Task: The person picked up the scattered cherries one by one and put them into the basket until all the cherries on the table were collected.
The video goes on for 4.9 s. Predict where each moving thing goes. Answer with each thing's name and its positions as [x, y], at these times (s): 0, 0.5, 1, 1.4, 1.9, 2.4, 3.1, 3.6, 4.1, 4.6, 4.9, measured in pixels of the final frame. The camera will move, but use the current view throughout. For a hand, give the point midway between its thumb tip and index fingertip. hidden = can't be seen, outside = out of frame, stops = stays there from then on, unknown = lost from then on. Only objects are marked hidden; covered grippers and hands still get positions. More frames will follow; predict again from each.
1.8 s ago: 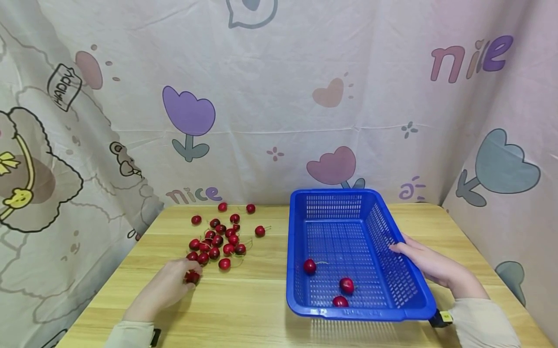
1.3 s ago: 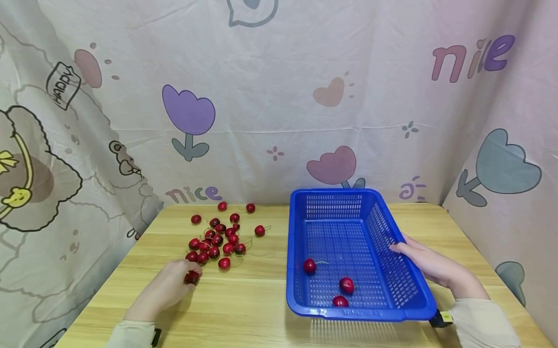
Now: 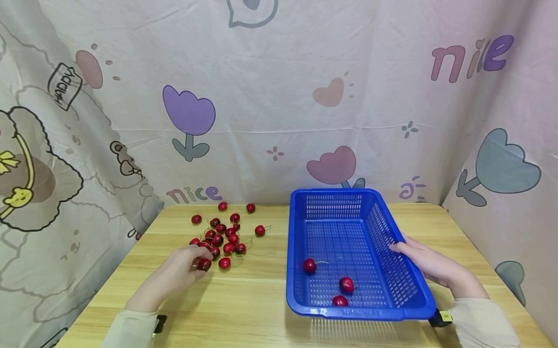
dark red cherry: [204, 263] [217, 253] [237, 240] [249, 234] [272, 227] [297, 233] [320, 255] [325, 261] [323, 269] stops
left hand: [202, 271] [215, 258] [235, 247] [248, 240] [273, 235] [298, 242] [320, 264] [326, 268] [327, 267] [319, 260] [308, 252]

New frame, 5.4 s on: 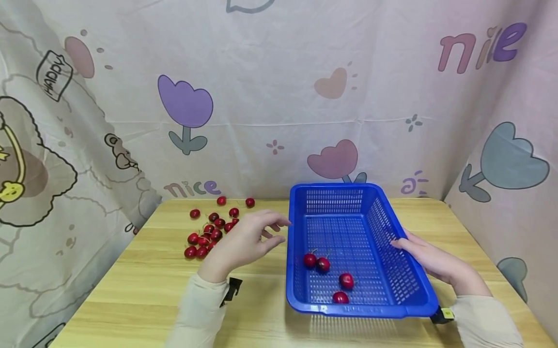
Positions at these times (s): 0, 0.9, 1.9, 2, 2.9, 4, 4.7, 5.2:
pair of red cherries with linked stems: [226, 254] [226, 254] [227, 251] [227, 251] [226, 250] [236, 247] [238, 244] [241, 243]
left hand: [282, 235] [231, 241] [223, 248] [224, 248] [223, 247] [231, 241] [232, 237] [235, 236]

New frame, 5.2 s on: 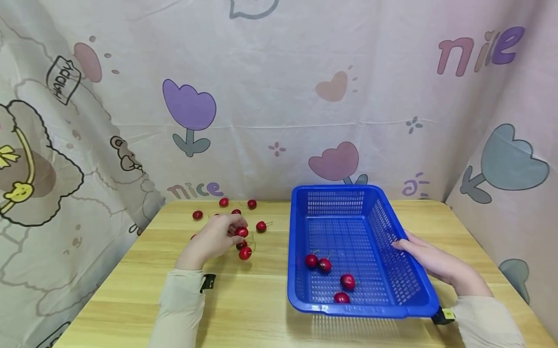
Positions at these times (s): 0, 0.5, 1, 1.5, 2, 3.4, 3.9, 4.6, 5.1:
pair of red cherries with linked stems: [243, 243] [251, 238] [265, 228] [288, 224] [316, 232] [328, 250] stops
left hand: [238, 236] [244, 231] [260, 221] [286, 216] [316, 225] [321, 221] [304, 210] [278, 206] [260, 210]

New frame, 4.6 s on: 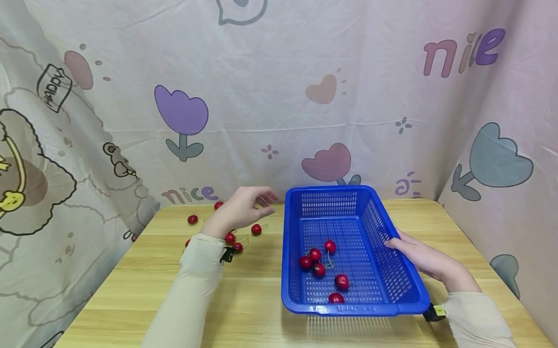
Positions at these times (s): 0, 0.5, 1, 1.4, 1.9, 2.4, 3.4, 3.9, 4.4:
left hand: [271, 208] [253, 212] [242, 220] [238, 227] [233, 238] [233, 244] [236, 251] stops

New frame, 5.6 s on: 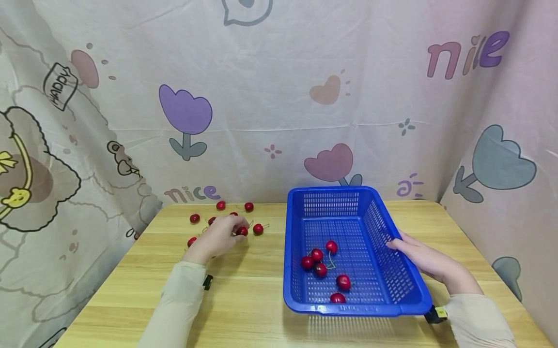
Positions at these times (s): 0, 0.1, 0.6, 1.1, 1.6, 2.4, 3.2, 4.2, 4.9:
pair of dark red cherries: [241, 231] [242, 229] [251, 219] [270, 211] [291, 209] [308, 219] [311, 236] stops
left hand: [240, 236] [242, 234] [251, 224] [270, 216] [293, 216] [310, 226] [312, 231] [280, 210] [255, 213]

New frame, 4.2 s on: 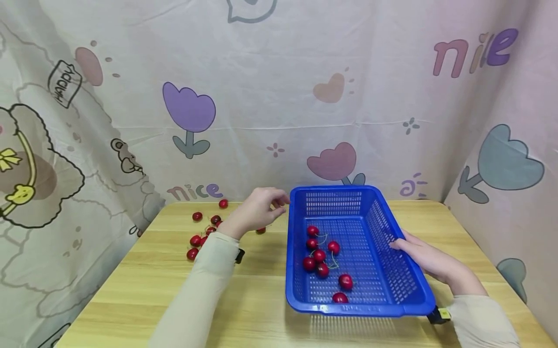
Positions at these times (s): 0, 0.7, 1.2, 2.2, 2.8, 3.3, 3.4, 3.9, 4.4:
red cherry with stem: [261, 229] [261, 229] [261, 229] [261, 225] [260, 225] [258, 224] [257, 222] [257, 218] [267, 211]
left hand: [283, 209] [258, 212] [258, 219] [260, 227] [258, 230] [256, 229] [256, 228] [256, 222] [267, 215]

